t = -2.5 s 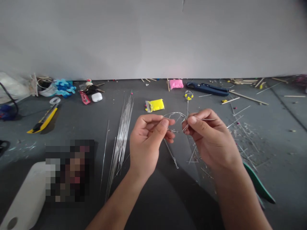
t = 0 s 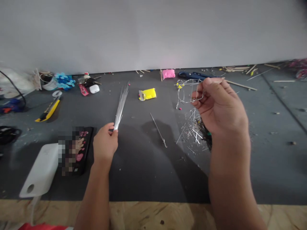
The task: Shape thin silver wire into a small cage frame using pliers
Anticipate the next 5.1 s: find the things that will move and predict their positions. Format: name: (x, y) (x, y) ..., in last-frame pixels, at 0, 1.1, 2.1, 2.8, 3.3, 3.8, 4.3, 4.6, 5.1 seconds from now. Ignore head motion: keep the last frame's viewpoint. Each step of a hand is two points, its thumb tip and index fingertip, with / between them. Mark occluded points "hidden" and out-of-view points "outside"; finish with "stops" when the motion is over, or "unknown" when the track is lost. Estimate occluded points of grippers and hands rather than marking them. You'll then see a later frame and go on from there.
small silver wire cage frame: (190, 91) (160, 101) (157, 100) (158, 99) (157, 101) (156, 101) (155, 101) (157, 104) (159, 113)
bundle of straight silver wires: (119, 118) (112, 118) stops
left hand: (117, 129)/(116, 124) (153, 97)/(154, 93) (146, 94)/(151, 92) (153, 100)/(152, 91) (147, 95)/(151, 93) (151, 100)/(151, 94) (146, 98)/(147, 96) (152, 100)/(153, 99) (156, 106)/(161, 96)
right hand: (204, 80)/(207, 87) (165, 96)/(172, 97) (167, 95)/(166, 96) (167, 96)/(167, 95) (166, 97)/(164, 95) (166, 95)/(164, 96) (184, 84)/(177, 89) (185, 85)/(181, 93) (157, 105)/(164, 120)

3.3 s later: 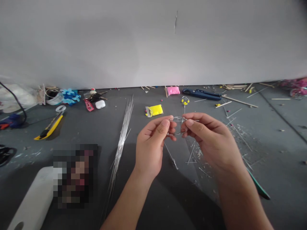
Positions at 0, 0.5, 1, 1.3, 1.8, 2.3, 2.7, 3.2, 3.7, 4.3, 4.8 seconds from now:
small silver wire cage frame: (177, 125) (175, 125) (174, 124) (176, 128) (180, 138) (177, 131) (180, 123) (174, 128) (169, 127) (165, 128) (172, 128)
left hand: (168, 121)/(172, 118) (170, 124)/(170, 118) (165, 121)/(165, 119) (171, 124)/(171, 122) (179, 132)/(184, 123) (173, 126)/(173, 124) (175, 127)/(175, 123) (165, 126)/(167, 124) (162, 127)/(164, 125) (157, 126)/(161, 125) (163, 127)/(167, 127)
right hand: (186, 121)/(183, 119) (186, 119)/(183, 120) (204, 109)/(197, 114) (202, 109)/(198, 116) (176, 128)/(184, 145) (172, 137)/(168, 129) (179, 124)/(175, 126) (172, 129)/(167, 125) (168, 130)/(162, 127) (164, 130)/(156, 125) (178, 122)/(166, 126)

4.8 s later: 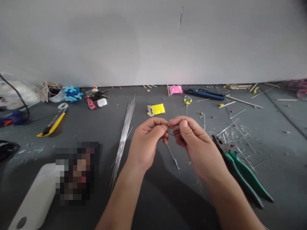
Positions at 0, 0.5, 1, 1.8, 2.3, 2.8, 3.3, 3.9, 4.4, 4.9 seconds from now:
small silver wire cage frame: (175, 128) (177, 132) (175, 126) (172, 126) (169, 127) (171, 127) (180, 125) (185, 131) (184, 121) (188, 122)
left hand: (166, 126)/(170, 126) (172, 128)/(173, 127) (169, 121)/(167, 120) (166, 123)/(168, 122) (166, 126)/(169, 123) (166, 124)/(171, 124) (171, 120)/(176, 120) (180, 134)/(192, 133) (179, 130)/(183, 124) (179, 133)/(186, 128)
right hand: (181, 121)/(169, 125) (185, 119)/(174, 126) (179, 123)/(167, 120) (172, 126)/(161, 121) (169, 128)/(159, 122) (173, 126)/(162, 122) (182, 122)/(171, 122) (184, 120)/(178, 120) (183, 120)/(183, 128) (188, 121)/(186, 126)

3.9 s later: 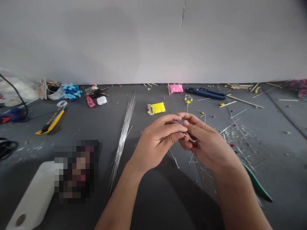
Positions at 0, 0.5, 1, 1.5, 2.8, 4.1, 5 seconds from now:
small silver wire cage frame: (186, 130) (185, 120) (189, 122) (185, 122) (186, 141) (178, 137) (175, 136)
left hand: (181, 133)/(193, 132) (180, 130)/(184, 124) (180, 133)/(187, 127) (177, 133)/(181, 132) (186, 158)/(192, 161) (183, 153)/(187, 157) (179, 148)/(182, 153)
right hand: (185, 119)/(179, 119) (184, 119)/(183, 128) (190, 121)/(187, 125) (186, 122)/(184, 128) (183, 137)/(176, 131) (181, 134)/(179, 146) (181, 138)/(191, 152)

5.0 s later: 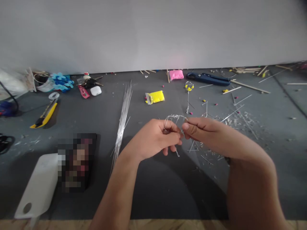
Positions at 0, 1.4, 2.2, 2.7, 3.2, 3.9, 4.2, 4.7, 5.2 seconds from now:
left hand: (178, 136)/(181, 142) (179, 131)/(179, 111) (178, 131)/(180, 115) (178, 132)/(180, 115) (179, 131)/(180, 115) (178, 135)/(180, 124) (175, 140)/(182, 123) (176, 133)/(188, 112) (178, 136)/(190, 113)
right hand: (181, 126)/(191, 140) (178, 120)/(186, 135) (176, 121)/(175, 134) (176, 120)/(173, 133) (175, 120)/(172, 132) (176, 125)/(181, 139) (178, 129)/(186, 141) (178, 124)/(180, 135) (181, 126)/(184, 139)

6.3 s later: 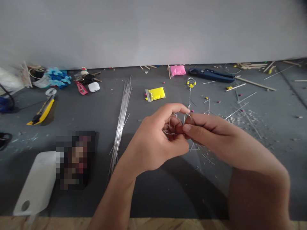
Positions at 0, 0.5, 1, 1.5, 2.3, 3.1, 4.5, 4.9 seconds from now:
small silver wire cage frame: (179, 123) (177, 119) (176, 117) (174, 117) (175, 115) (172, 108) (167, 176) (166, 178)
single straight silver wire: hidden hidden hidden hidden hidden hidden (179, 182) (170, 155)
left hand: (180, 138)/(191, 115) (180, 136)/(187, 101) (179, 133)/(184, 105) (177, 131)/(180, 106) (182, 128)/(182, 100) (168, 111)/(170, 95) (165, 180)/(165, 164) (165, 182)/(163, 165)
right hand: (182, 126)/(186, 140) (182, 122)/(198, 138) (181, 120)/(195, 136) (177, 120)/(191, 135) (181, 118)/(194, 133) (198, 106)/(204, 111) (180, 163)/(184, 161) (183, 145)/(181, 144)

